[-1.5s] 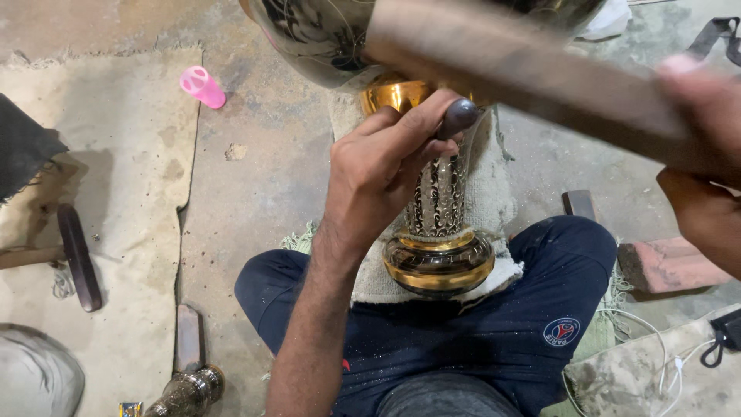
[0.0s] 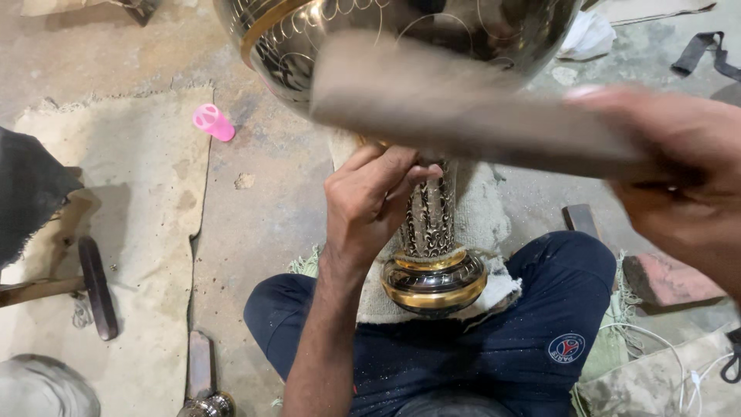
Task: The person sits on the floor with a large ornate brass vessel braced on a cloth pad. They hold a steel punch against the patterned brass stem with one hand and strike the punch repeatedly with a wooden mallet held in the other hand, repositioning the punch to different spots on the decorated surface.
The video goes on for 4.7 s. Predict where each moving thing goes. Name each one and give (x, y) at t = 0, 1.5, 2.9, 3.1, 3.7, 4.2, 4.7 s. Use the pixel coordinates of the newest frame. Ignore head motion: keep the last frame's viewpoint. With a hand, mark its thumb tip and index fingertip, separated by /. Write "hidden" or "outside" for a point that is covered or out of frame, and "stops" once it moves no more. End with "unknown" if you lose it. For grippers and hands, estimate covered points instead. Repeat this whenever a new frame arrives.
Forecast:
steel punch: hidden (455, 149) (466, 150) (467, 152) (382, 123) (498, 183) (508, 219)
wooden mallet stick: (498, 122) (576, 87) (592, 106) (584, 120) (663, 255) (649, 255) (632, 242)
left hand: (426, 172)/(420, 152) (448, 171)/(454, 129) (449, 172)/(460, 130) (449, 172)/(463, 134) (398, 158)/(383, 96) (486, 193)/(518, 172) (484, 204)/(512, 198)
right hand: (610, 153)/(572, 116) (614, 138)/(619, 94) (634, 145)/(626, 122) (646, 149)/(639, 132) (538, 261)/(567, 259) (546, 294)/(567, 285) (541, 302)/(559, 301)

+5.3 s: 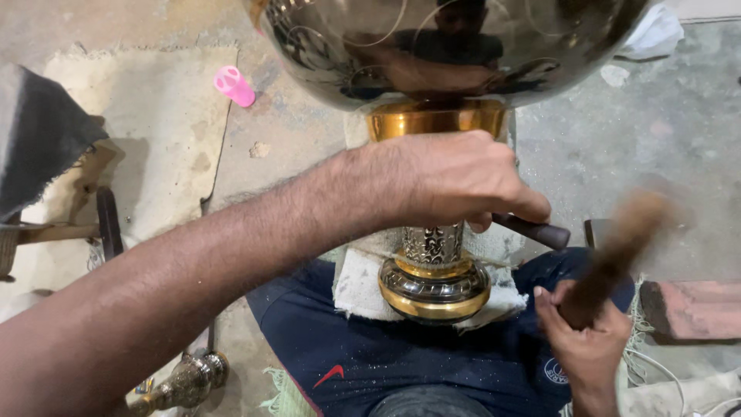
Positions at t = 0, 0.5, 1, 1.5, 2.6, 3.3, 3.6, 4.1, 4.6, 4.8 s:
steel punch: (527, 227) (517, 234) (511, 234) (511, 237) (323, 167) (427, 185) (416, 181) (424, 182) (432, 183) hidden
wooden mallet stick: (611, 261) (657, 296) (626, 284) (587, 272) (502, 225) (570, 110) (499, 81) (470, 188) (491, 114) (468, 173)
left hand: (500, 214)/(531, 210) (497, 219)/(523, 212) (490, 223)/(517, 216) (492, 223)/(518, 219) (349, 193)/(329, 146) (443, 191)/(434, 162) (430, 190)/(422, 160) (428, 198)/(418, 186) (437, 197)/(429, 168) (420, 202)/(422, 194)
right hand: (541, 295)/(556, 300) (523, 288)/(540, 296) (513, 290)/(526, 300) (509, 285)/(520, 294) (529, 300)/(536, 243) (593, 215)/(601, 172) (586, 180)/(586, 128) (580, 219)/(546, 163) (585, 185)/(586, 149) (597, 194)/(588, 160)

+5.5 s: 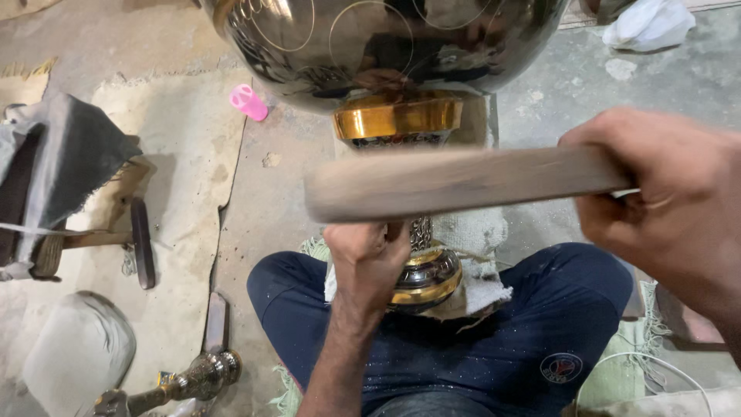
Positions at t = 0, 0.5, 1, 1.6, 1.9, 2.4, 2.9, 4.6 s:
steel punch: hidden hidden (449, 171) (454, 180) (463, 175) (462, 177) (464, 178) (334, 215)
wooden mallet stick: (469, 182) (466, 181) (512, 114) (560, 114) (516, 153) (644, 107) (570, 160) hidden
left hand: (413, 199)/(407, 195) (408, 197)/(411, 190) (439, 191)/(449, 164) (438, 194)/(456, 157) (437, 204)/(452, 159) (430, 204)/(456, 157) (428, 202)/(457, 153) (352, 215)/(332, 209)
right hand: (586, 174)/(574, 157) (583, 164)/(568, 147) (587, 149)/(593, 135) (592, 179)/(600, 161) (562, 192)/(567, 191) (568, 190)/(572, 178) (586, 185)/(583, 176) outside

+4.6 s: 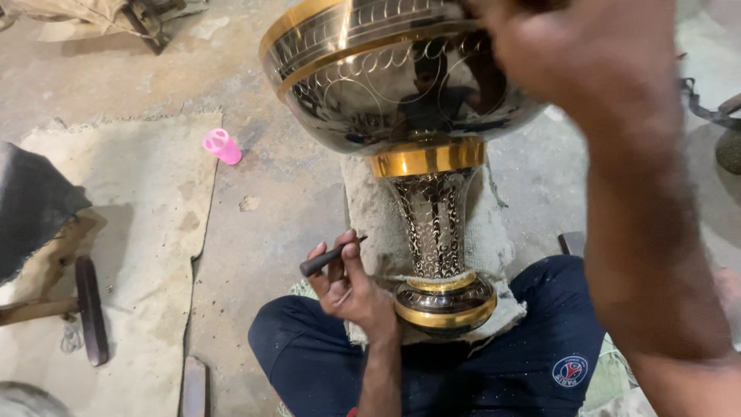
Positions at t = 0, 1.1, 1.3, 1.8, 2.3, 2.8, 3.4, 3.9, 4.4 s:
steel punch: (330, 255) (334, 246) (347, 213) (405, 198) (408, 202) (411, 212) hidden hidden hidden
wooden mallet stick: hidden (655, 18) (651, 25) (582, 94) (520, 155) (487, 146) (452, 190) (417, 198) (393, 193)
left hand: (349, 253)/(327, 248) (358, 248)/(335, 230) (372, 225)/(348, 200) (424, 206)/(403, 176) (431, 204)/(414, 183) (434, 210)/(414, 192) (415, 217)/(399, 208) (407, 222)/(402, 219) (406, 228)/(404, 219)
right hand: outside (612, 24)/(584, 7) (604, 27)/(584, 12) (670, 78)/(680, 72) (632, 125)/(635, 106) (635, 125)/(616, 106) (582, 168)/(548, 145) (586, 180)/(551, 153) (587, 178)/(551, 145)

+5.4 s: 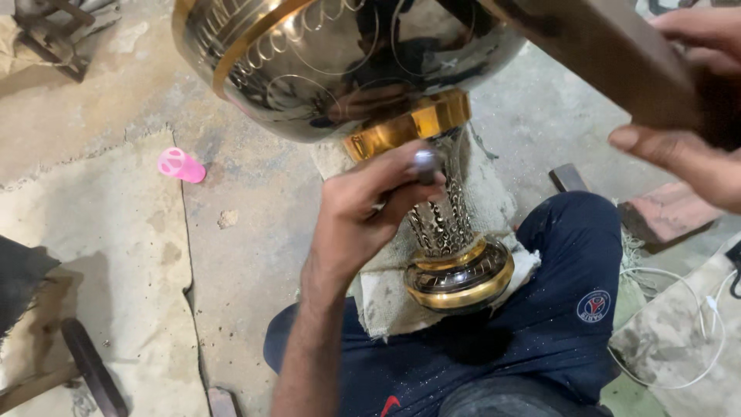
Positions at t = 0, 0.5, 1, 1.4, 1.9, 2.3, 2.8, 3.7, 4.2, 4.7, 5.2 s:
steel punch: (424, 168) (461, 172) (462, 171) (463, 170) (459, 174) (458, 177) (463, 176) (453, 161) (440, 164) stops
wooden mallet stick: (602, 52) (583, 93) (536, 173) (591, 124) (662, 154) (531, 162) (546, 153) (600, 86) (628, 71) (515, 121) (605, 65)
left hand: (428, 189)/(428, 148) (428, 187)/(468, 148) (427, 180)/(470, 158) (429, 194)/(463, 143) (427, 196)/(459, 147) (435, 195)/(460, 152) (434, 192)/(466, 150) (443, 191)/(450, 143) (430, 193)/(437, 142) (429, 192)/(438, 142) (433, 191)/(445, 146)
right hand: (621, 130)/(649, 56) (624, 182)/(630, 129) (599, 220)/(602, 158) (591, 197)/(596, 145) (578, 203)/(590, 172) (581, 209)/(592, 162) (594, 188)/(585, 144) (582, 176)/(603, 172) (571, 130)/(582, 121) (571, 137)/(563, 121) (578, 145)/(570, 134)

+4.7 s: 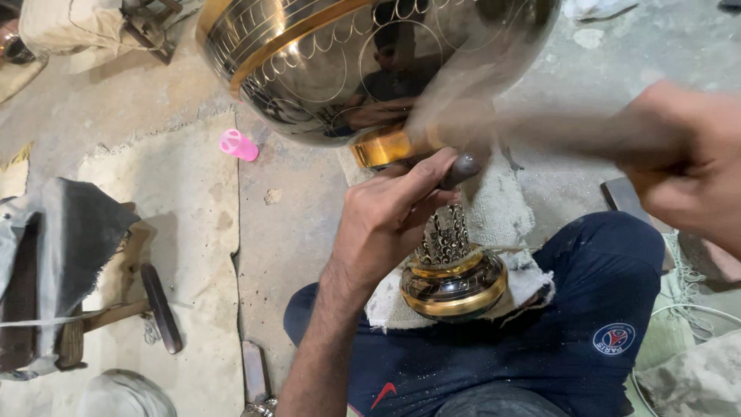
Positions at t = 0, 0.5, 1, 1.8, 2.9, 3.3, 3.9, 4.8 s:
steel punch: (457, 171) (465, 171) (463, 180) (498, 186) (454, 163) (449, 163) (458, 159) (473, 160)
wooden mallet stick: (556, 130) (675, 73) (580, 150) (719, 201) (520, 84) (507, 117) (648, 64) (600, 114)
left hand: (447, 197)/(456, 150) (453, 196)/(465, 154) (451, 197)/(471, 150) (458, 197)/(503, 165) (442, 191)/(441, 140) (446, 189)/(439, 143) (453, 188)/(452, 141) (455, 189)/(465, 142)
right hand: (618, 153)/(611, 134) (629, 161)/(620, 149) (620, 159)/(622, 148) (633, 213)/(640, 195) (601, 141)/(611, 125) (589, 152)/(592, 141) (594, 136)/(594, 121) (591, 134)/(593, 130)

